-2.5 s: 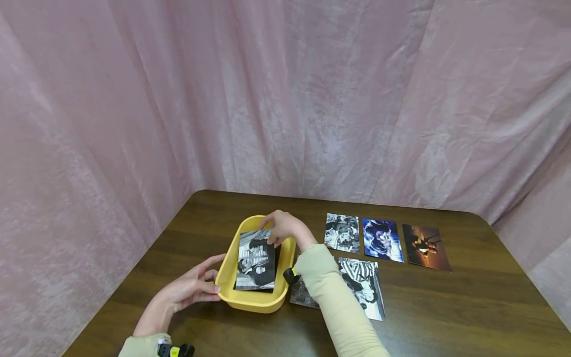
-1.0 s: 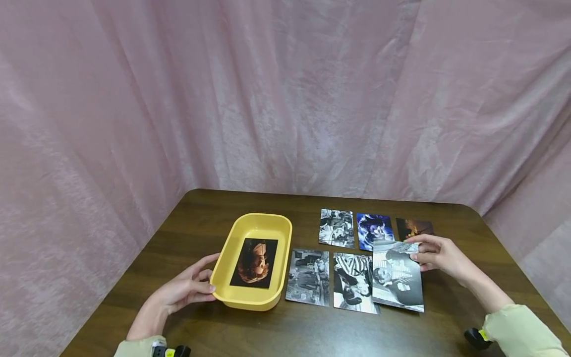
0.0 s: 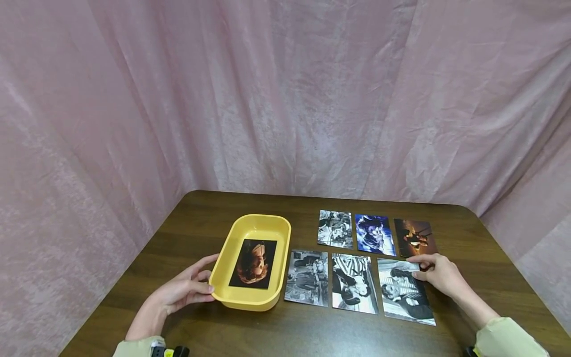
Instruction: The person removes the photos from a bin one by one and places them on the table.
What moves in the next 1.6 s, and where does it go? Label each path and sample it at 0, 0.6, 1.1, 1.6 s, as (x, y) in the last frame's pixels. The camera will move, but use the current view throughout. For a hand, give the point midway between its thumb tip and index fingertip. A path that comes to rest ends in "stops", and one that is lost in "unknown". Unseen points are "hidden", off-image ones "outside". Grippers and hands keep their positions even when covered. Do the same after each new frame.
right hand: (405, 267) (406, 266) (374, 237) (309, 211)

